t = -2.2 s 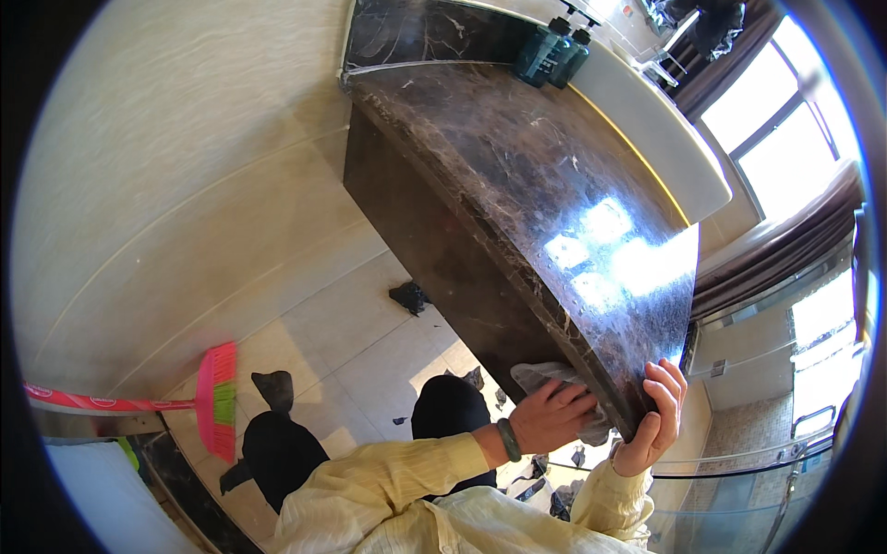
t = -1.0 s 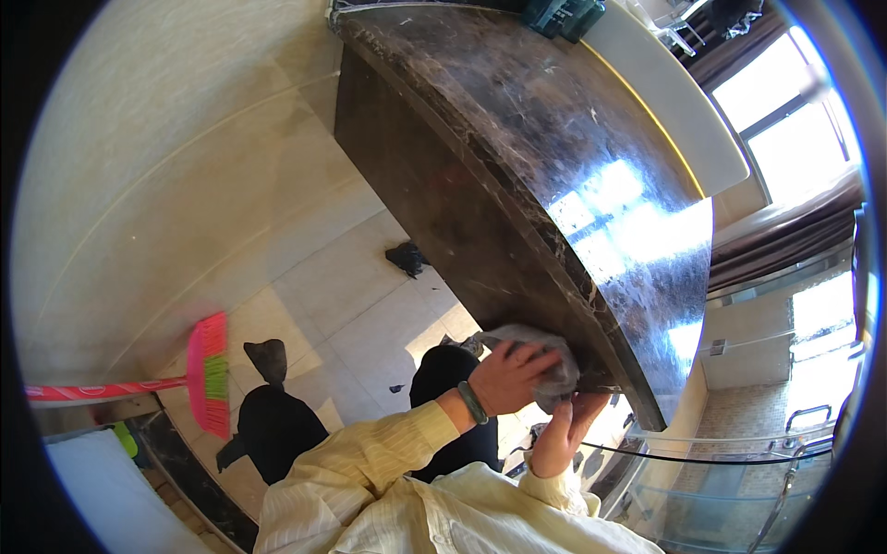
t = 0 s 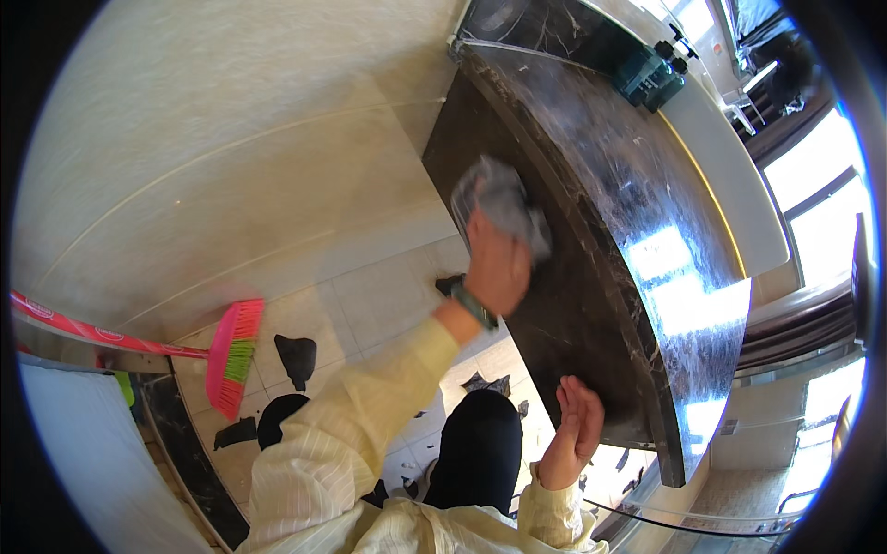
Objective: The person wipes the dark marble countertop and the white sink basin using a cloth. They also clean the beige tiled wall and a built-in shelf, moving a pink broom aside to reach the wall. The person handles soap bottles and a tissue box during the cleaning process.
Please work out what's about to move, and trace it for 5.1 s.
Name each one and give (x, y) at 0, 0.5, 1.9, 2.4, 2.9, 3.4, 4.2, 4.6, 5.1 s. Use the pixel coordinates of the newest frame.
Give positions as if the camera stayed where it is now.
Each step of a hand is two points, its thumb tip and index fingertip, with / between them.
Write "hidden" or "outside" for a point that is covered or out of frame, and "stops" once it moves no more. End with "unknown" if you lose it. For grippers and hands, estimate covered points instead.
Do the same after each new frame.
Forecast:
grey cleaning cloth: (499, 205) (468, 169) (525, 108) (646, 374) (538, 85) (527, 92) (542, 108) stops
left hand: (523, 244)/(518, 209) (484, 181)/(481, 166) (559, 143)/(555, 110) (641, 428)/(670, 386) (535, 94)/(546, 83) (578, 138)/(564, 120) (593, 150)/(584, 138) stops
right hand: (574, 411)/(580, 386) (570, 410)/(575, 384) (549, 407)/(553, 385) (533, 407)/(543, 391) (541, 407)/(542, 390) (545, 407)/(554, 392) (547, 411)/(552, 396) (546, 411)/(549, 396) (539, 413)/(542, 396)

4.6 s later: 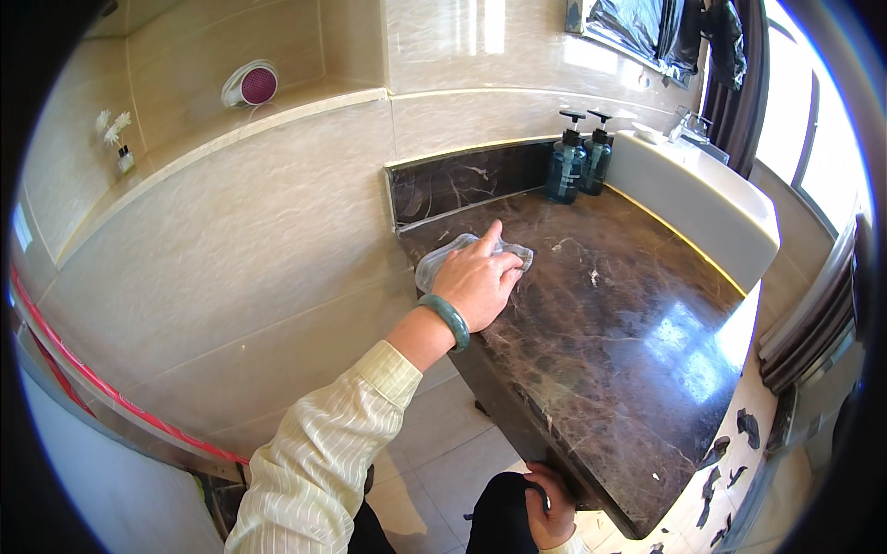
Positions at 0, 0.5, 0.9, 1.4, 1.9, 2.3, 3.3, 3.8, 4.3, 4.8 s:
grey cleaning cloth: (468, 260) (469, 260) (471, 263) (475, 261) (568, 357) (607, 402) (585, 268) (477, 238) (452, 235) (457, 247)
left hand: (515, 272)/(514, 265) (515, 271)/(513, 264) (514, 269)/(511, 262) (511, 271)/(508, 263) (597, 398)/(605, 377) (616, 453)/(639, 431) (580, 290)/(586, 277) (487, 241)/(484, 227) (471, 241)/(465, 230) (472, 257)/(468, 249)
right hand: (532, 489)/(530, 476) (532, 491)/(530, 478) (532, 491)/(529, 477) (525, 492)/(525, 479) stops

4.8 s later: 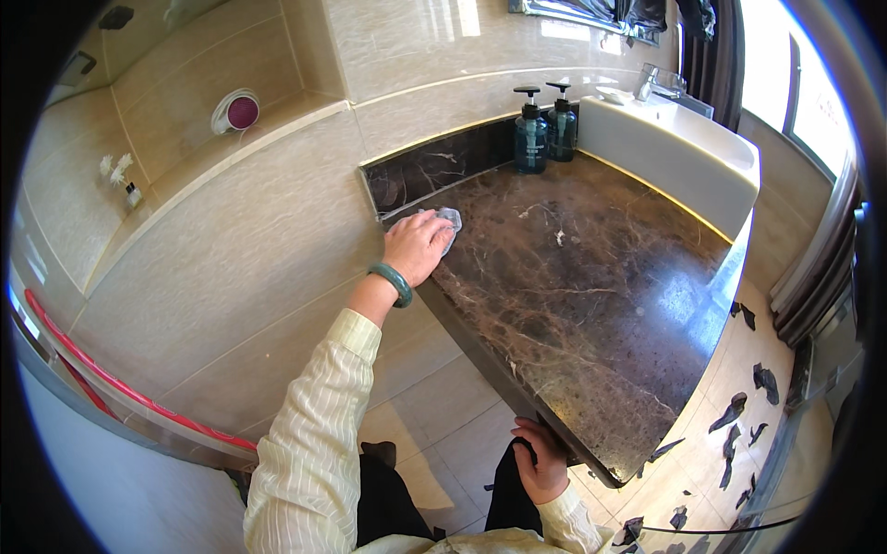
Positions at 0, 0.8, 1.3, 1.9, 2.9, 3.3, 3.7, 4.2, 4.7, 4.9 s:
grey cleaning cloth: (437, 226) (517, 335) (547, 444) (638, 475) hidden hidden hidden hidden hidden hidden
left hand: (450, 233)/(448, 227) (544, 374)/(546, 345) (540, 479)/(559, 452) (582, 492)/(592, 456) (633, 487)/(643, 431) (644, 495)/(657, 436) (651, 493)/(661, 427) (656, 491)/(663, 425) (650, 494)/(659, 432) (639, 493)/(651, 433)
right hand: (517, 448)/(517, 433) (519, 447)/(520, 430) (520, 486)/(526, 447) (624, 493)/(636, 465) (591, 434)/(612, 407) (597, 435)/(622, 409) (597, 438)/(623, 412) (593, 461)/(623, 435) (580, 478)/(610, 451) (577, 475)/(606, 448)

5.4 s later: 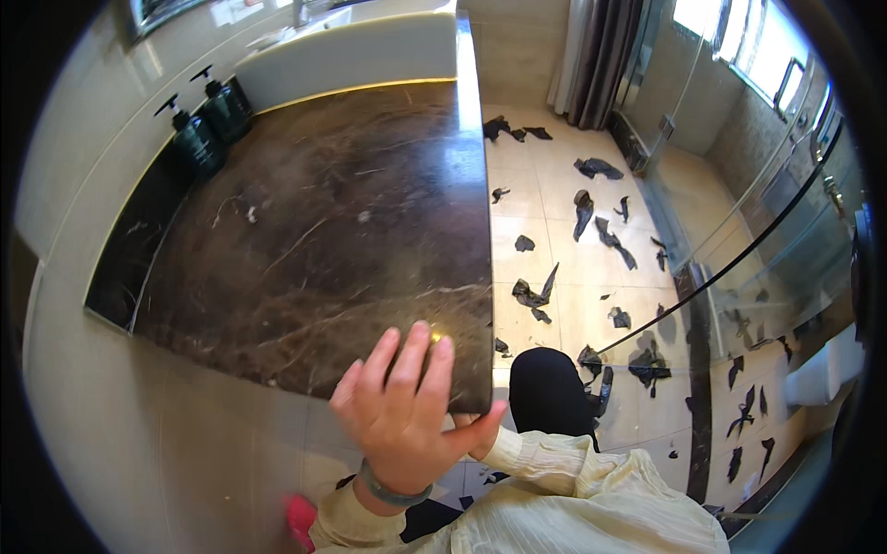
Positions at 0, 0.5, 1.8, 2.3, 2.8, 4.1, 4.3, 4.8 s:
grey cleaning cloth: hidden (457, 353) (458, 201) (472, 174) (459, 243) (457, 308) (452, 348) (436, 326)
left hand: (490, 396)/(443, 345) (480, 420)/(406, 368) (436, 386)/(395, 364) (443, 379)/(397, 358) (426, 392)/(387, 371) (441, 405)/(372, 363) (422, 393)/(388, 368) (427, 394)/(386, 367)
right hand: (445, 399)/(448, 357) (445, 404)/(439, 357) (448, 244)/(443, 224) (464, 181)/(461, 170) (451, 256)/(452, 236) (444, 340)/(447, 310) (445, 379)/(441, 349) (433, 393)/(431, 350)

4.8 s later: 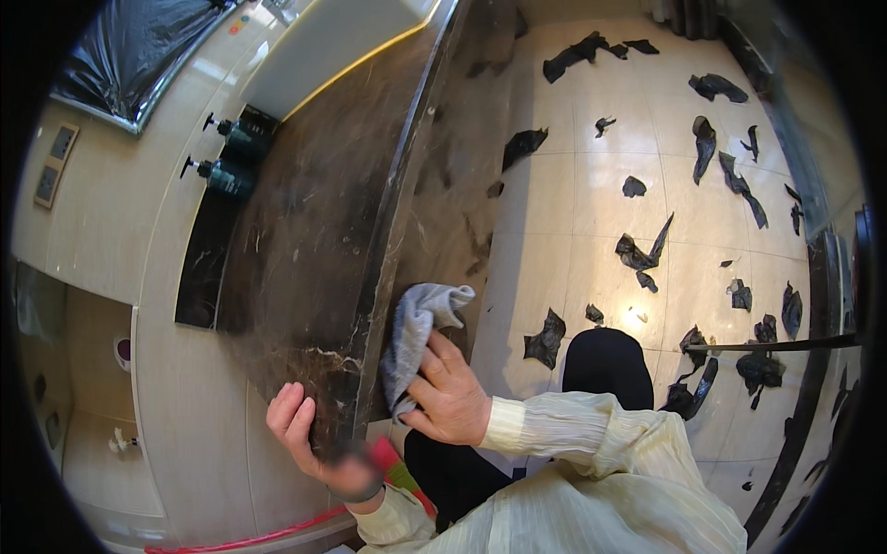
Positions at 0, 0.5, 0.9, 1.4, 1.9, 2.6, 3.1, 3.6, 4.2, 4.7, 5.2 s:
grey cleaning cloth: (417, 337) (430, 215) (459, 87) (503, 98) (489, 229) (456, 48) (399, 298) (328, 308) (332, 389) (347, 199) (407, 54)
left hand: (334, 427)/(305, 398) (357, 406)/(341, 408) (367, 397)/(355, 387) (371, 394)/(345, 397) (383, 389)/(344, 398) (398, 379)/(368, 378) (408, 375)/(378, 361) (423, 374)/(390, 362) (490, 358)/(471, 340) (361, 482)/(300, 475) (320, 403)/(308, 339)
right hand: (403, 405)/(398, 367) (413, 280)/(410, 228) (431, 136)/(439, 97) (487, 103)/(492, 91) (476, 258)/(477, 227) (443, 83)/(439, 55) (397, 394)/(373, 352) (374, 392)/(349, 357) (380, 473)/(346, 439) (388, 236)/(371, 216) (426, 67)/(422, 67)

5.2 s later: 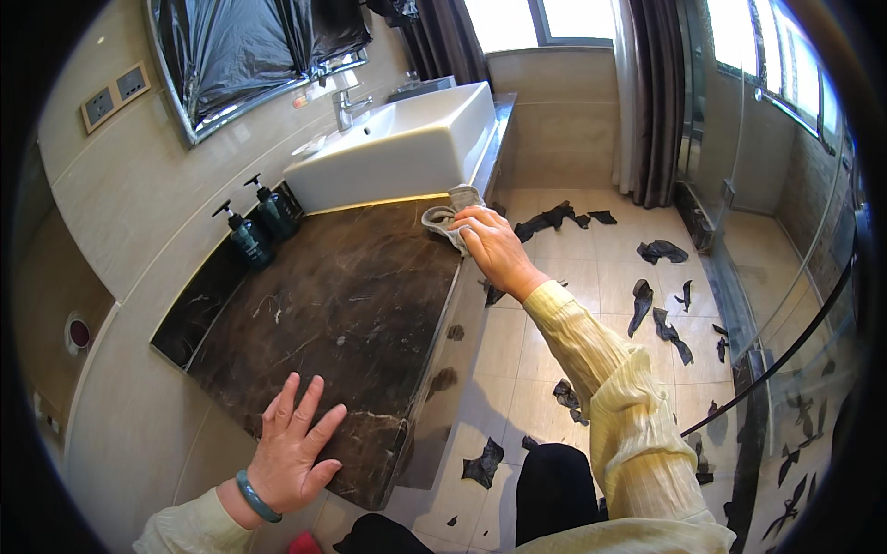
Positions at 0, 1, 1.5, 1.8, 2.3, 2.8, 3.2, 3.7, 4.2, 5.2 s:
grey cleaning cloth: (455, 217) (511, 158) (522, 161) (531, 176) (546, 203) (431, 313) (433, 334) (454, 337) (428, 378) (149, 476)
left hand: (342, 463)/(339, 409) (363, 464)/(374, 409) (366, 476)/(379, 418) (366, 462)/(382, 418) (401, 476)/(408, 424) (349, 483)/(320, 429) unknown
right hand: (466, 233)/(460, 229) (502, 163)/(505, 160) (514, 168)/(515, 158) (528, 183)/(528, 174) (544, 214)/(544, 206) (435, 332)/(433, 319) (438, 344)/(440, 328) (453, 365)/(467, 323) (426, 384)/(429, 381) (151, 507)/(140, 493)

